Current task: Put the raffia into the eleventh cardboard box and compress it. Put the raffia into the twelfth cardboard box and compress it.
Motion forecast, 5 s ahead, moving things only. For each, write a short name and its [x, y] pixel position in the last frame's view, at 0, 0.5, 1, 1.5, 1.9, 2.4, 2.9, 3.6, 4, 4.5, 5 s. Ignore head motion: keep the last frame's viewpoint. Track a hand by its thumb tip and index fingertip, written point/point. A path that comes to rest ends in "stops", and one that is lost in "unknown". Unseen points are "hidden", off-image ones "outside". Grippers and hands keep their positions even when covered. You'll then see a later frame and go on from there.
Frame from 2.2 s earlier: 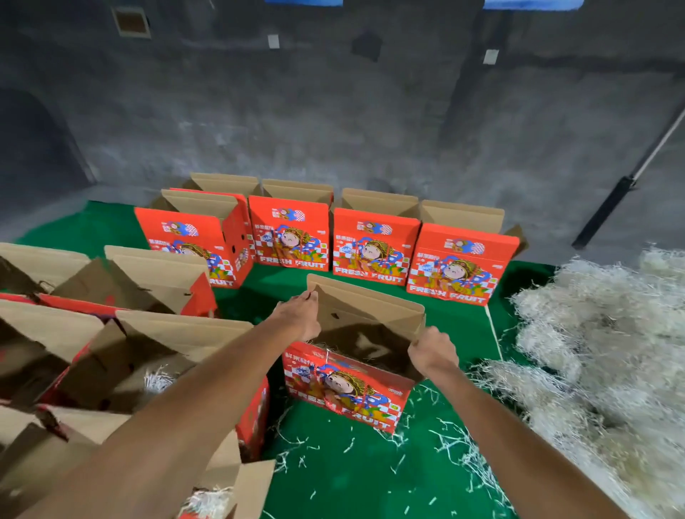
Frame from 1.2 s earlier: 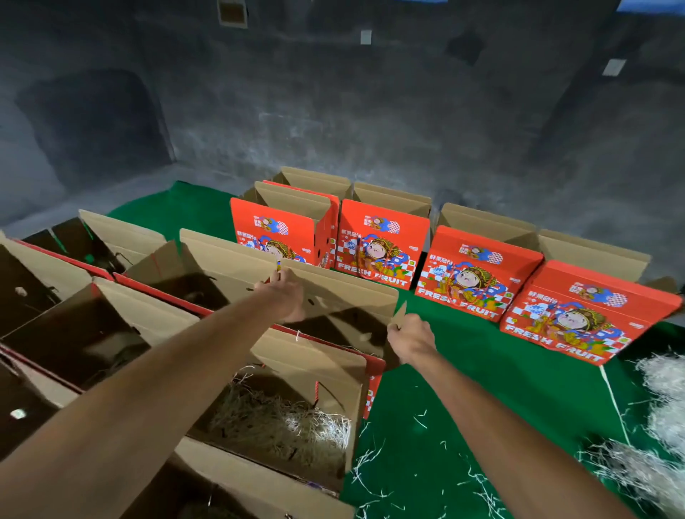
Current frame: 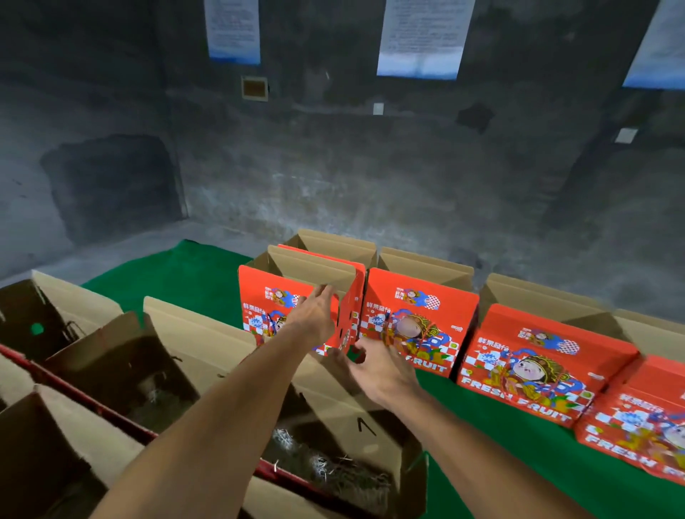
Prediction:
red fruit cardboard box: [298, 302] [296, 304] [389, 350] [641, 499] outside outside hidden hidden hidden hidden hidden
left hand: [327, 321]/[336, 287] [322, 308]/[324, 299] [409, 336]/[419, 340] outside outside unknown
right hand: [333, 349]/[351, 354] [346, 334]/[353, 358] [434, 343]/[437, 367] outside outside outside unknown

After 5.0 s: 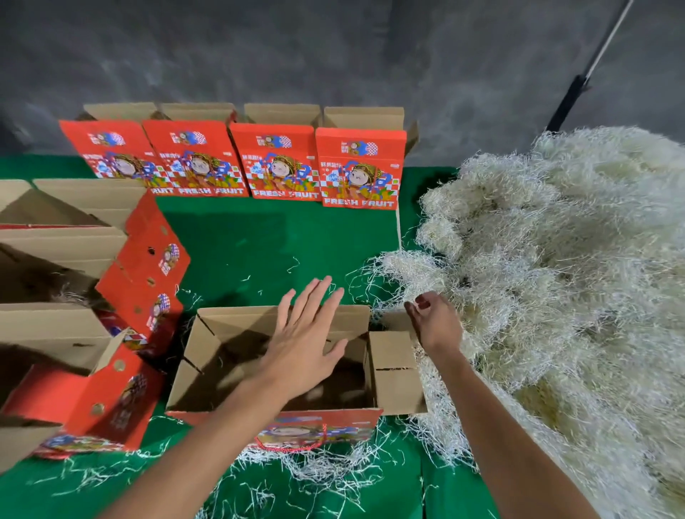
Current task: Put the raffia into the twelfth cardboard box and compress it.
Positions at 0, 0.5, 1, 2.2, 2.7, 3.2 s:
clump of white raffia: [412, 276] [412, 276] [429, 250] [425, 160] [366, 165] [372, 178]
left hand: [346, 335]/[339, 285] [341, 331]/[339, 287] [343, 311]/[338, 281] [428, 194]/[433, 202] [399, 196]/[393, 195] [346, 223]/[347, 227]
right hand: [409, 310]/[419, 300] [405, 358]/[413, 335] [421, 214]/[444, 238] [441, 213]/[475, 193] [460, 278]/[467, 267] [502, 317]/[505, 328]

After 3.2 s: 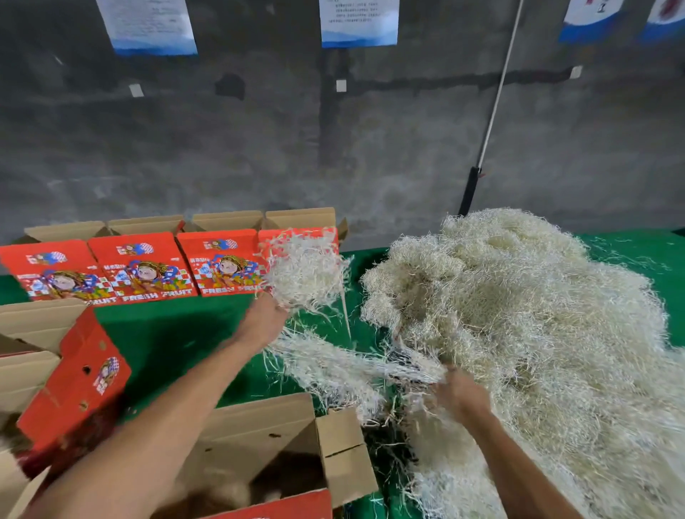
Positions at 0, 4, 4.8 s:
red fruit cardboard box: [246, 471] [246, 471] [199, 518]
clump of white raffia: [305, 273] [149, 452] [202, 480]
left hand: [284, 315]/[284, 320] [155, 433]/[161, 433] [144, 466]/[165, 423]
right hand: [436, 381]/[441, 391] [126, 427]/[171, 438] [189, 456]/[265, 459]

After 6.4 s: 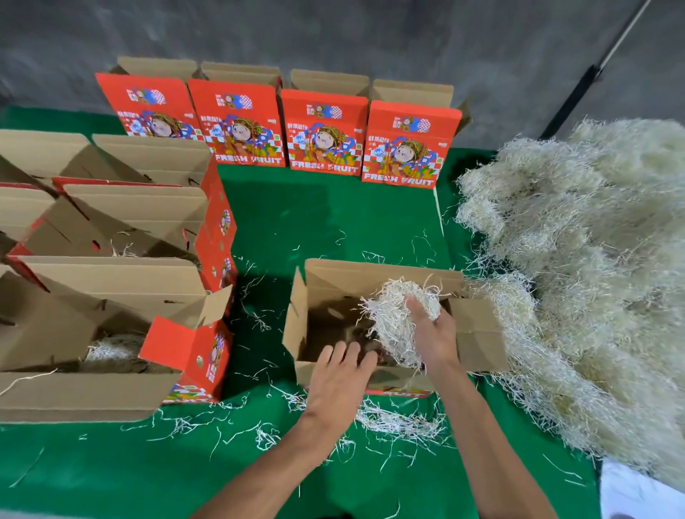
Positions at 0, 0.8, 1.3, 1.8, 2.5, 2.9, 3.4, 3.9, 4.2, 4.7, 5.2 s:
red fruit cardboard box: [377, 330] [355, 346] stops
clump of white raffia: [401, 318] [353, 285] [356, 285] [355, 274] [363, 279] [361, 245] [359, 268] [355, 265] [359, 270] [355, 259] [344, 275]
left hand: [351, 395]/[365, 363] [345, 299]/[329, 288] [333, 261]/[341, 272] [302, 254]/[307, 260] [268, 213]/[271, 243] [321, 221]/[316, 224] [282, 229]/[319, 233] [312, 241]/[324, 253] [266, 224]/[287, 255] [349, 238]/[352, 238] [259, 216]/[278, 230]
right hand: [409, 291]/[428, 304] [378, 277]/[371, 277] [384, 262]/[378, 283] [409, 251]/[396, 247] [448, 256]/[455, 229] [352, 255]/[344, 246] [389, 241]/[401, 235] [395, 224]/[381, 257] [421, 265]/[421, 246] [404, 231]/[391, 244] [439, 228]/[430, 263]

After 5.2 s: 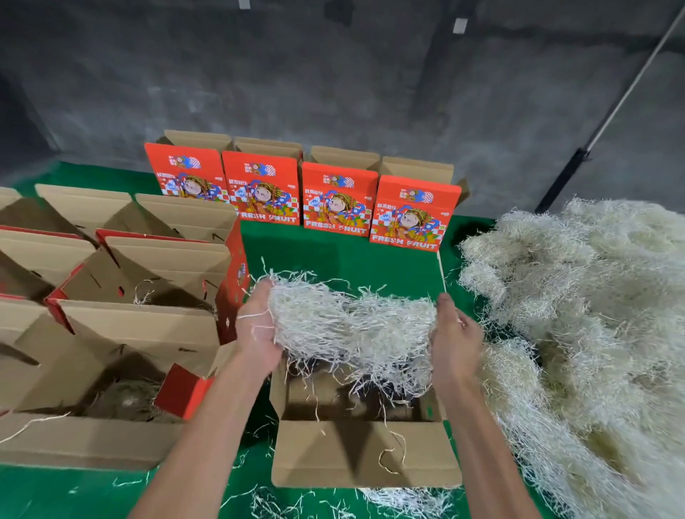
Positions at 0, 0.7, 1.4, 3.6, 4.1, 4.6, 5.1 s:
clump of white raffia: [353, 334] [359, 340] [360, 359] [358, 359] [358, 351] [354, 339] [350, 383]
left hand: [281, 277]/[294, 288] [299, 284]/[313, 307] [366, 282]/[361, 285] [331, 323]/[328, 337] [291, 292]/[297, 321] [287, 272]/[294, 291] [370, 270]/[360, 322]
right hand: [441, 296]/[434, 327] [434, 281]/[423, 295] [370, 284]/[376, 304] [411, 302]/[402, 338] [442, 297]/[432, 329] [445, 294]/[421, 328] [370, 277]/[365, 322]

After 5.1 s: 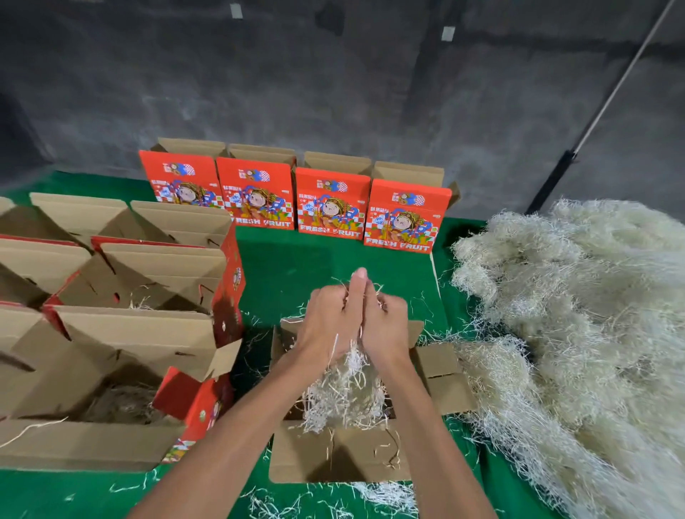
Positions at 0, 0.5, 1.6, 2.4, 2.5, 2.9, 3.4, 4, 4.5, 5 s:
clump of white raffia: [345, 380] [349, 369] [353, 357] [347, 364] [349, 355] [346, 360] [350, 357] [337, 363] [371, 350] [357, 360]
left hand: [362, 269]/[354, 320] [341, 277]/[332, 320] [298, 279]/[294, 313] [347, 286]/[341, 333] [301, 273]/[296, 307] [373, 301]/[366, 330] [349, 285]/[326, 322] [329, 280]/[326, 297] [337, 333]/[337, 364] [325, 300]/[333, 337]
right hand: [363, 277]/[358, 320] [374, 285]/[375, 320] [435, 276]/[425, 311] [385, 293]/[381, 334] [418, 296]/[409, 331] [402, 289]/[372, 306] [398, 278]/[397, 328] [386, 295]/[381, 321] [413, 283]/[409, 324] [412, 300]/[404, 338]

